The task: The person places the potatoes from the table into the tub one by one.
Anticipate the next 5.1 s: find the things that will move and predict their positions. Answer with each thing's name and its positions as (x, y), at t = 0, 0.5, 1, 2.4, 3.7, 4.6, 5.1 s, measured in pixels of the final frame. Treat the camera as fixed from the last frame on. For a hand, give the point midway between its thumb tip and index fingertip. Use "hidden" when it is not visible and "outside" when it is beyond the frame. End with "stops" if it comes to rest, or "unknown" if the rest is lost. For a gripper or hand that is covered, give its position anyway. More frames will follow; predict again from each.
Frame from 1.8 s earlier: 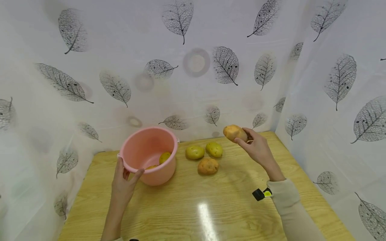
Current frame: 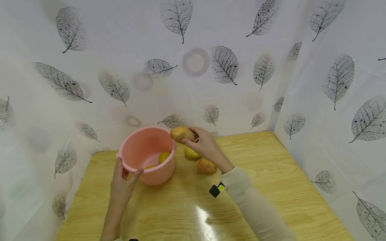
smooth brown potato: (182, 135) (163, 138) (149, 142) (145, 154) (151, 158) stops
right hand: (184, 135) (163, 138) (148, 144) (146, 153) (161, 142) (188, 136) (205, 136)

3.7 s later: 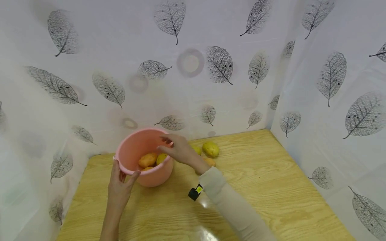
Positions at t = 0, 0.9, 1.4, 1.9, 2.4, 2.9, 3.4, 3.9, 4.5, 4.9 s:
right hand: (158, 143) (184, 137) (202, 136) (214, 137) (214, 142) (211, 155) (209, 162) stops

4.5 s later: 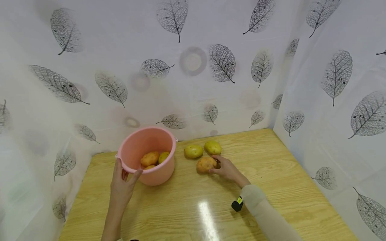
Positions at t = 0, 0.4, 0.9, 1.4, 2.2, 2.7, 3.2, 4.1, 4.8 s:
large spotted brown potato: (207, 165) (206, 165) (206, 164) (206, 164) (208, 158) (209, 148) (210, 138) (213, 125) (209, 126)
right hand: (209, 163) (209, 164) (209, 163) (208, 163) (211, 159) (212, 148) (213, 138) (216, 126) (213, 127)

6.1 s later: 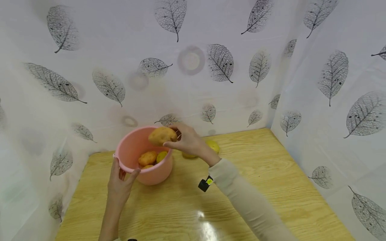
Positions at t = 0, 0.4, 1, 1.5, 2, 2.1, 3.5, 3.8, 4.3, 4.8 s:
large spotted brown potato: (162, 136) (148, 142) (139, 147) (140, 149) (138, 155) (137, 156) (140, 162) stops
right hand: (165, 137) (151, 143) (141, 149) (141, 152) (140, 157) (140, 157) (143, 148) (150, 143) (167, 135) (185, 131)

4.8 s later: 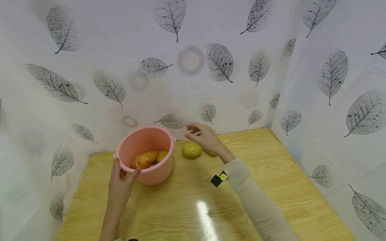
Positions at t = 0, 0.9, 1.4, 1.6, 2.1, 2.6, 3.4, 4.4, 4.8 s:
yellow-green potato: (210, 153) (210, 153) (210, 153) (210, 153) (210, 153) (210, 153) (209, 147) stops
right hand: (185, 131) (218, 128) (226, 129) (226, 130) (223, 134) (221, 138) (216, 143) (212, 146) (211, 147)

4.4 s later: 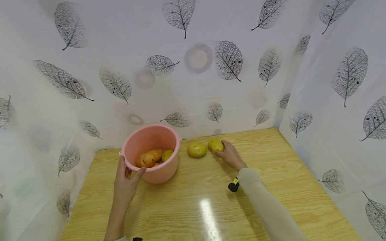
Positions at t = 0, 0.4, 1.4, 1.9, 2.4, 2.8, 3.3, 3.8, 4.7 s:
yellow-green potato: (216, 146) (216, 146) (216, 146) (217, 146) (219, 144) (219, 139) (221, 133) (224, 126) (226, 119)
right hand: (218, 146) (217, 147) (217, 147) (218, 147) (220, 145) (220, 141) (221, 135) (224, 127) (226, 121)

